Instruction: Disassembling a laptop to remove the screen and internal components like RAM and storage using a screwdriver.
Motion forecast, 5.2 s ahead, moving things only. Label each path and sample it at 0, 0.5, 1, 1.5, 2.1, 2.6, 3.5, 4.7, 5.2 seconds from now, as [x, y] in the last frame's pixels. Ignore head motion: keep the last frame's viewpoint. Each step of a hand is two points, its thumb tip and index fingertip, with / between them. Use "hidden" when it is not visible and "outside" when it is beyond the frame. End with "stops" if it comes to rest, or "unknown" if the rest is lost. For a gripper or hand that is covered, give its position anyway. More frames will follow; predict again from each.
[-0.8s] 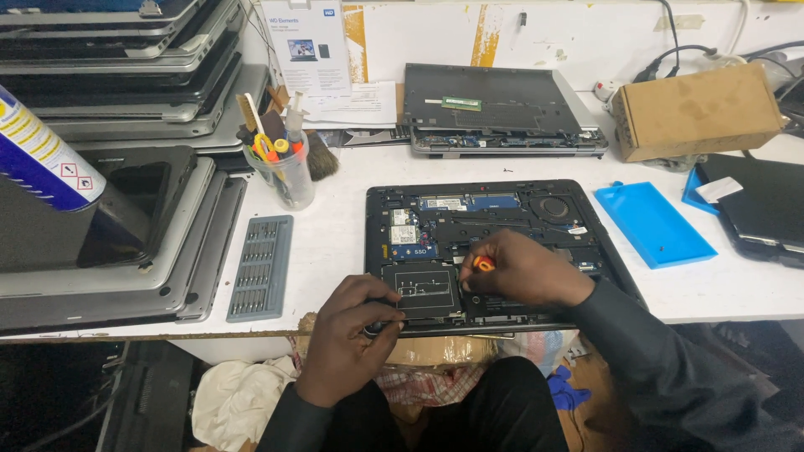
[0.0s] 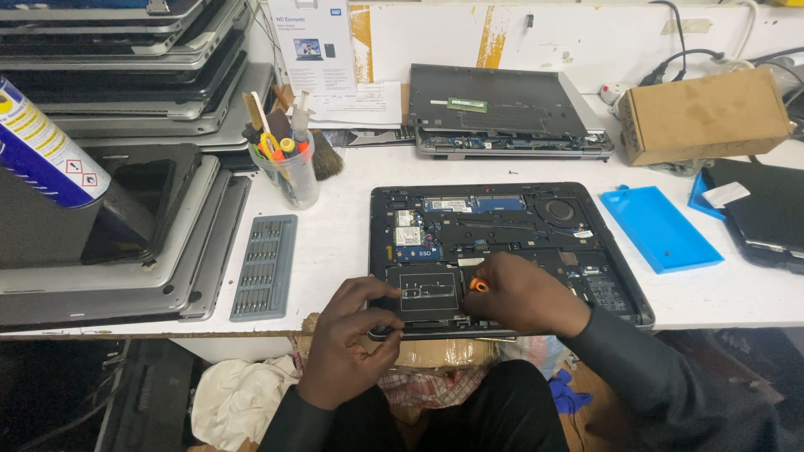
orange-handled screwdriver: [479, 286] [476, 286] [482, 283] [484, 281] [508, 264] [548, 271] [584, 115] [599, 141] [618, 272]
black storage drive in caddy: [426, 293] [427, 296] [431, 291] [431, 294] [438, 286] [473, 281] [534, 109] [525, 102] [525, 102]
left hand: [399, 328]/[403, 328] [398, 328]/[399, 322] [398, 329]/[396, 296] [399, 329]/[399, 299] [418, 327]/[413, 298] [453, 325]/[446, 269] [514, 302]/[505, 218] [499, 339]/[497, 270] [434, 333]/[417, 307]
right hand: [464, 303]/[491, 312] [466, 306]/[488, 312] [465, 306]/[486, 312] [471, 296]/[487, 311] [480, 275]/[481, 283] [505, 275]/[484, 243] [558, 99]/[562, 87] [582, 103]/[574, 112] [621, 276]/[644, 234]

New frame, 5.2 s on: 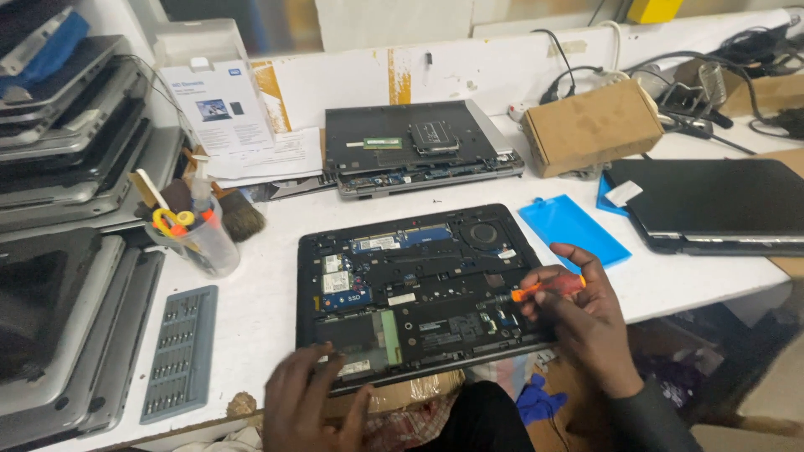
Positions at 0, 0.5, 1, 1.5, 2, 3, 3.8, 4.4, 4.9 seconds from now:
orange-handled screwdriver: [538, 291] [549, 297] [547, 297] [445, 281] [420, 269] [413, 279] [409, 282] [422, 284] [419, 294]
left hand: [372, 388]/[351, 364] [356, 396]/[346, 371] [353, 396]/[347, 369] [349, 403]/[343, 368] [349, 403]/[344, 370] [354, 399]/[342, 364] [392, 312]/[399, 289] [394, 331]/[397, 319] [399, 374]/[387, 340]
right hand: [539, 296]/[554, 250] [552, 294]/[563, 258] [546, 296]/[568, 248] [440, 289]/[443, 237] [414, 275]/[408, 229] [400, 294]/[400, 270] [411, 292]/[392, 287] [418, 291]/[401, 280] [434, 292]/[407, 287]

